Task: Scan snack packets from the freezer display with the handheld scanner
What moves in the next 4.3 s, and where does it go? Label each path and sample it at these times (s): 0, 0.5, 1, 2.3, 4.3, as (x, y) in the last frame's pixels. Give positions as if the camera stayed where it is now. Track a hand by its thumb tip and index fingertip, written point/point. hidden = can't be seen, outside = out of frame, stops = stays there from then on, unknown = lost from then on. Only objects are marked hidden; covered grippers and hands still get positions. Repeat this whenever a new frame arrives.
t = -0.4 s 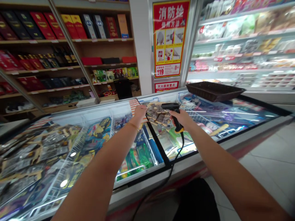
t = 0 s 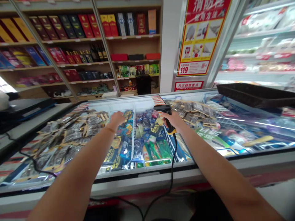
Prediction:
black and yellow barcode scanner: (166, 112) (164, 118) (165, 120) (166, 118) (158, 115)
small tan-edged snack packet: hidden (102, 118) (138, 112) (143, 112) hidden
left hand: (127, 115)/(122, 113) (112, 109)/(104, 111) (139, 113)/(136, 111) (145, 116)/(141, 112) (105, 120)/(100, 117)
right hand: (159, 114)/(164, 116) (157, 120)/(162, 122) (160, 122)/(164, 124) (161, 121)/(166, 124) (152, 116)/(156, 118)

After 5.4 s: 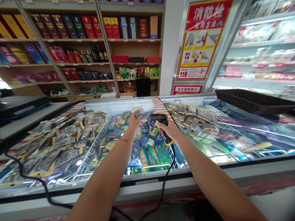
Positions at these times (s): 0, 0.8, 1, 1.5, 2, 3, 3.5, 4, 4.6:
black and yellow barcode scanner: (162, 121) (160, 122) (161, 121) (207, 110) (225, 113) (163, 119) (162, 120) (161, 121) (159, 121)
small tan-edged snack packet: (139, 114) (138, 114) (138, 113) (163, 104) (189, 107) hidden hidden hidden hidden
small tan-edged snack packet: hidden hidden hidden hidden hidden (100, 117) (107, 113) (136, 112) (138, 112)
left hand: (142, 116)/(139, 113) (141, 117)/(137, 114) (140, 116)/(136, 114) (166, 105)/(161, 106) (189, 104)/(183, 101) (101, 123)/(100, 115) (106, 116)/(105, 112) (137, 115)/(136, 114) (138, 117)/(138, 115)
right hand: (156, 124)/(160, 126) (155, 126)/(158, 128) (155, 125)/(159, 127) (197, 111)/(202, 115) (214, 113)/(219, 117) (156, 121)/(160, 124) (156, 123)/(160, 125) (155, 124)/(159, 125) (155, 128)/(158, 129)

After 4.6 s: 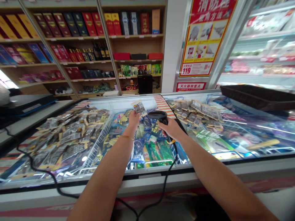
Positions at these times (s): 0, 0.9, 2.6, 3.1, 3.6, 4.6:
black and yellow barcode scanner: (161, 118) (175, 111) (161, 116) (163, 118) (165, 117) (161, 118)
small tan-edged snack packet: hidden hidden hidden (121, 120) (137, 116) (133, 112)
right hand: (157, 124)/(160, 125) (169, 116)/(173, 118) (155, 118)/(159, 120) (156, 121)/(160, 122) (159, 120)/(162, 122) (156, 123)/(160, 124)

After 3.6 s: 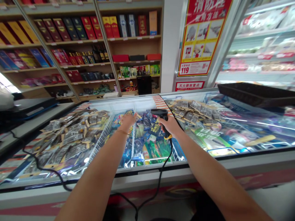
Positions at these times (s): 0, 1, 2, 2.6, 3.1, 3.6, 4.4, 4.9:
black and yellow barcode scanner: (163, 115) (159, 117) (168, 112) (226, 104) (195, 103) (162, 114) stops
left hand: (137, 114)/(132, 117) (129, 112)/(128, 111) (136, 110)/(134, 109) unknown
right hand: (157, 119)/(160, 120) (154, 122)/(158, 123) (163, 116)/(167, 118) (215, 106)/(220, 108) (186, 106)/(192, 108) (157, 117)/(161, 119) (160, 118)/(163, 119) (159, 120)/(162, 121)

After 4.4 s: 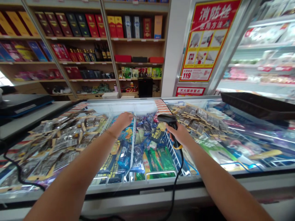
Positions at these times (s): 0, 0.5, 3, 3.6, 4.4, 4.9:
black and yellow barcode scanner: (171, 122) (169, 122) (241, 118) (173, 116) (171, 120) (173, 119)
small tan-edged snack packet: (131, 115) (132, 119) (201, 110) hidden hidden hidden
left hand: (133, 118)/(132, 121) (138, 126)/(131, 121) (198, 108)/(197, 106) (131, 117)/(127, 112) (115, 119)/(104, 115) (128, 110)/(118, 110)
right hand: (165, 127)/(168, 128) (164, 128)/(167, 129) (230, 119)/(235, 121) (166, 118)/(171, 120) (165, 124)/(169, 126) (166, 123)/(170, 125)

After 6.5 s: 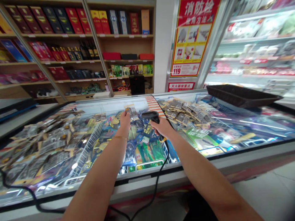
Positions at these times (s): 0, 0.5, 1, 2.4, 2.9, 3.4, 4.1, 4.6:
black and yellow barcode scanner: (154, 118) (208, 107) (217, 107) (155, 121) (153, 120) (153, 121) (210, 110) (231, 111)
small tan-edged snack packet: (131, 112) (169, 99) (180, 101) hidden hidden hidden hidden hidden
small tan-edged snack packet: hidden hidden hidden (121, 118) (127, 112) (139, 107) (156, 100) (188, 102)
left hand: (131, 110)/(131, 110) (168, 98)/(166, 97) (178, 98)/(176, 97) (120, 118)/(118, 117) (127, 118)/(127, 115) unknown
right hand: (148, 123)/(154, 125) (199, 108)/(205, 111) (207, 108)/(212, 111) (149, 125)/(154, 127) (148, 127)/(153, 128) (148, 127)/(154, 130) (200, 111)/(206, 114) (220, 112)/(225, 115)

